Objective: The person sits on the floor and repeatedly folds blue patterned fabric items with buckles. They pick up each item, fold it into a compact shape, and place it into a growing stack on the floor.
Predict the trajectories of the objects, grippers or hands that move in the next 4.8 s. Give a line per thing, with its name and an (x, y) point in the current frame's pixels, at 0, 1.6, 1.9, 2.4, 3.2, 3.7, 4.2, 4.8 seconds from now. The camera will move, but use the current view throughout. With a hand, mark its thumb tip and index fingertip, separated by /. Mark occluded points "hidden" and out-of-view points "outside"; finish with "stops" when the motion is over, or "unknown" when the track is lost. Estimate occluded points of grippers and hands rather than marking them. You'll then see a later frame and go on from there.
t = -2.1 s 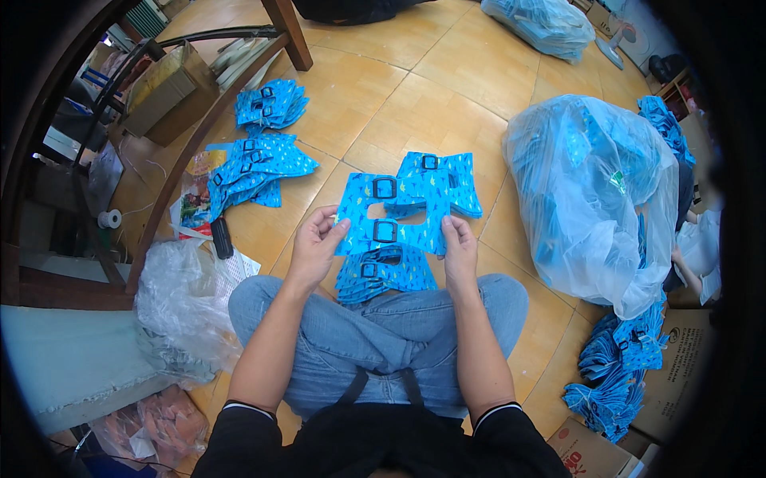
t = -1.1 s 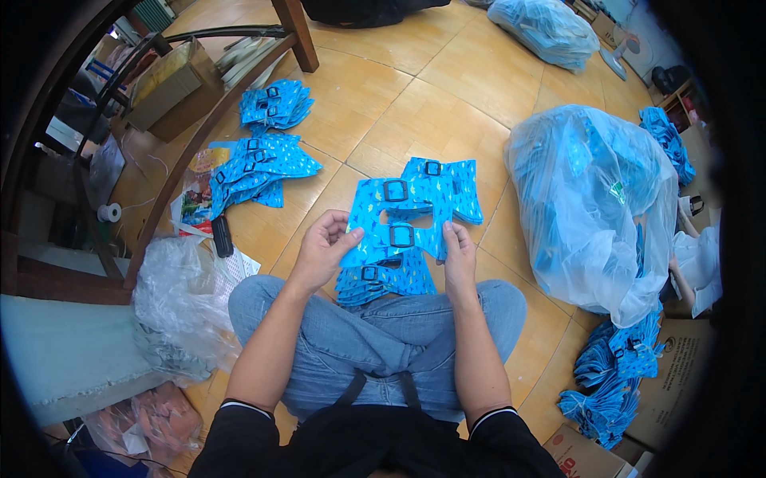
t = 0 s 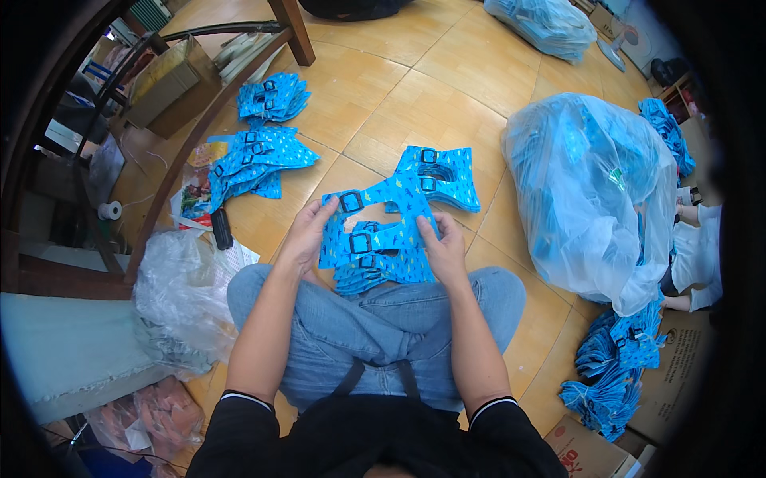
blue patterned fabric piece with buckles: (377, 227) (363, 240) (369, 216) (380, 234) (414, 240) (412, 239) (398, 223) (382, 218)
left hand: (336, 199)/(345, 201) (345, 226)/(364, 219) (369, 237)/(378, 213) (377, 243)/(392, 245) (364, 246)/(370, 245) (366, 248)/(370, 248) (359, 246)/(368, 228) (350, 228)/(347, 194)
right hand: (420, 220)/(421, 219) (375, 248)/(397, 211) (375, 250)/(393, 215) (419, 225)/(409, 224) (404, 249)/(426, 215) (408, 235)/(423, 219) (416, 230)/(462, 197) (418, 229)/(436, 204)

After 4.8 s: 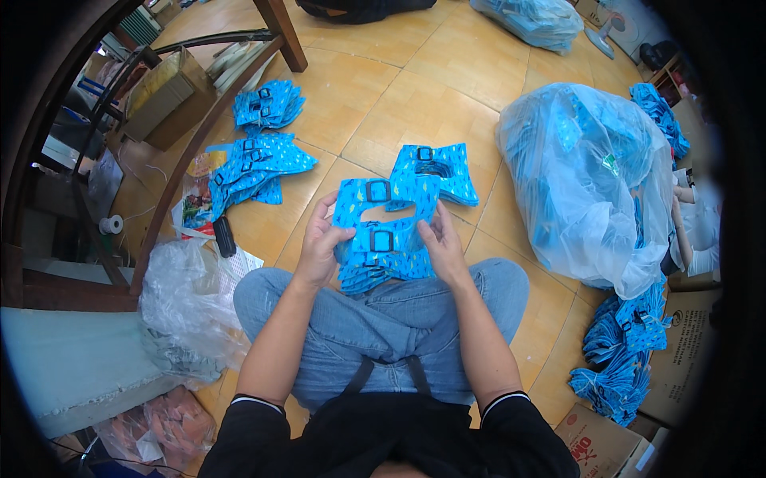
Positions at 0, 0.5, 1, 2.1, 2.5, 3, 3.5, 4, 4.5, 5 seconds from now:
blue patterned fabric piece with buckles: (383, 216) (385, 196) (374, 204) (369, 203) (380, 212) (378, 191) (425, 175) (427, 172) (433, 162) (425, 170)
left hand: (352, 227)/(347, 194) (337, 208)/(336, 186) (324, 204)/(329, 185) (364, 224)/(368, 206) (379, 237)/(390, 223) (344, 217)/(360, 204) (359, 217)/(367, 208) stops
right hand: (418, 224)/(434, 200) (429, 218)/(425, 205) (419, 226)/(412, 219) (409, 232)/(430, 202) (405, 225)/(401, 211) (427, 214)/(434, 198) (453, 176)/(475, 158) (454, 173)/(473, 158) (463, 164)/(483, 151) (451, 170)/(467, 151)

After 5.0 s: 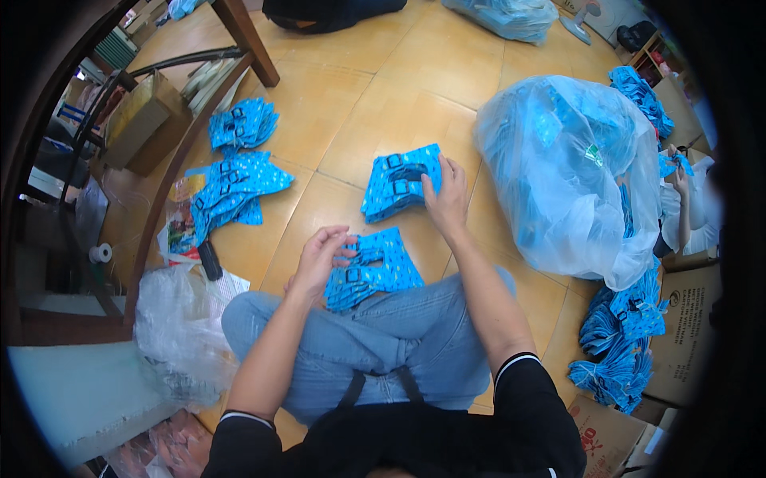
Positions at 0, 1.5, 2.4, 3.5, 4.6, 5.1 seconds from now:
blue patterned fabric piece with buckles: (372, 263) (346, 238) (353, 242) (355, 242) (363, 248) (384, 219)
left hand: (340, 233)/(346, 228) (348, 254)/(357, 235) (345, 261)/(353, 236) (358, 265)/(364, 243) (321, 232)/(327, 219) (336, 242)/(329, 212)
right hand: (428, 177)/(443, 157) (366, 256)/(374, 231) (386, 257)/(383, 239) (373, 255)/(377, 230) (406, 244)/(400, 231) (439, 223)/(442, 209)

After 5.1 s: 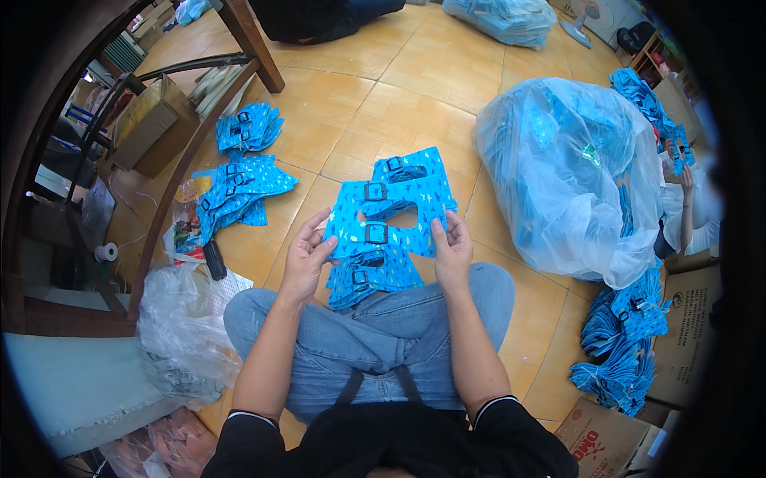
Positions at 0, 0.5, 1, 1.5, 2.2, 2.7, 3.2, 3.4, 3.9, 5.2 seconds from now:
blue patterned fabric piece with buckles: (383, 219) (380, 219) (380, 220) (376, 227) (386, 230) (382, 216) (387, 209) (386, 203) (408, 182) (412, 181)
blue patterned fabric piece with buckles: (375, 270) (375, 270) (375, 270) (375, 270) (375, 270) (375, 270) (375, 270) (375, 270) (375, 270) (349, 243)
left hand: (336, 239)/(330, 212) (335, 244)/(327, 212) (334, 248)/(329, 211) (332, 251)/(331, 214) (336, 242)/(336, 232) (324, 231)/(330, 220) (312, 225)/(323, 218) (330, 231)/(334, 219) (334, 232)/(336, 223) (309, 223)/(313, 216)
right hand: (436, 222)/(440, 209) (435, 222)/(441, 206) (432, 223)/(437, 207) (410, 233)/(426, 214) (414, 231)/(436, 214) (423, 223)/(430, 207) (422, 232)/(428, 204) (439, 218)/(442, 198) (451, 189)/(453, 180) (383, 267)/(384, 246)

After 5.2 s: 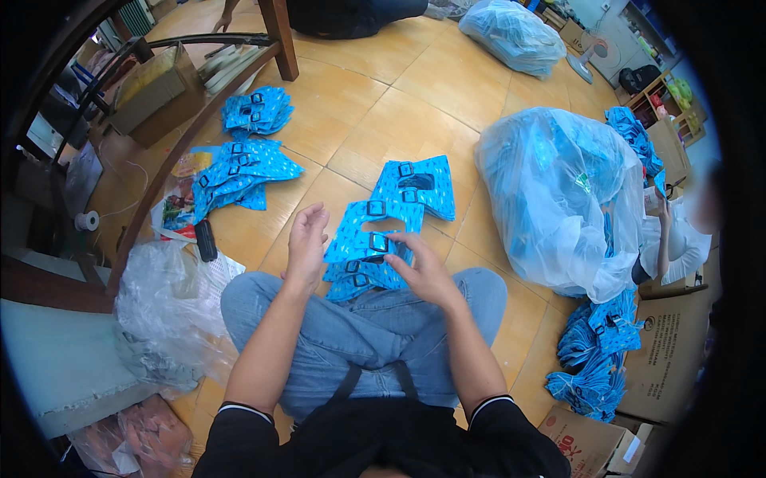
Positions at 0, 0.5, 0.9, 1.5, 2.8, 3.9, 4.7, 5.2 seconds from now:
blue patterned fabric piece with buckles: (375, 232) (378, 231) (390, 219) (384, 224) (382, 223) (375, 198) (359, 221) (366, 217)
left hand: (323, 210)/(325, 205) (348, 233)/(359, 219) (346, 217)/(347, 217) (328, 210)/(349, 213) (342, 222)/(336, 213) (333, 222)/(337, 198) (360, 235)/(374, 229) (365, 239)/(377, 223)
right hand: (391, 262)/(393, 242) (416, 222)/(411, 206) (424, 219)/(419, 212) (421, 219)/(417, 214) (414, 228)/(423, 219) (411, 230)/(398, 221) (387, 225)/(388, 216) (400, 224)/(400, 212)

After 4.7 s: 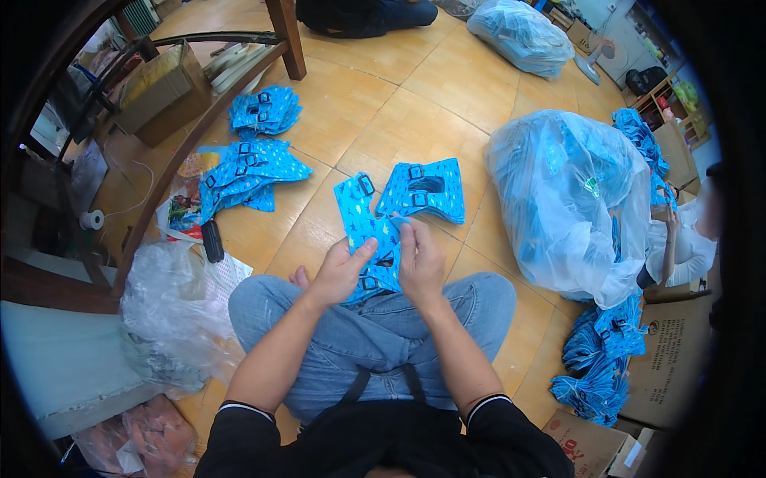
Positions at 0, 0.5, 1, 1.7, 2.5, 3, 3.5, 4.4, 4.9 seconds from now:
blue patterned fabric piece with buckles: (372, 227) (381, 224) (370, 252) (379, 268) (377, 250) (405, 245) (403, 243) (401, 222) (424, 188)
left hand: (371, 240)/(385, 234) (377, 244)/(388, 228) (355, 228)/(375, 223) (370, 245)/(382, 247) (341, 218)/(362, 224) (369, 247)/(361, 244) (375, 249)/(363, 244) (367, 240)/(362, 214) (366, 234)/(359, 218)
right hand: (398, 230)/(399, 220) (412, 229)/(412, 217) (363, 255)/(378, 217) (401, 239)/(387, 237) (414, 248)/(413, 229) (433, 244)/(457, 248) (435, 244)/(460, 248) (426, 227)/(451, 214) (455, 188)/(466, 189)

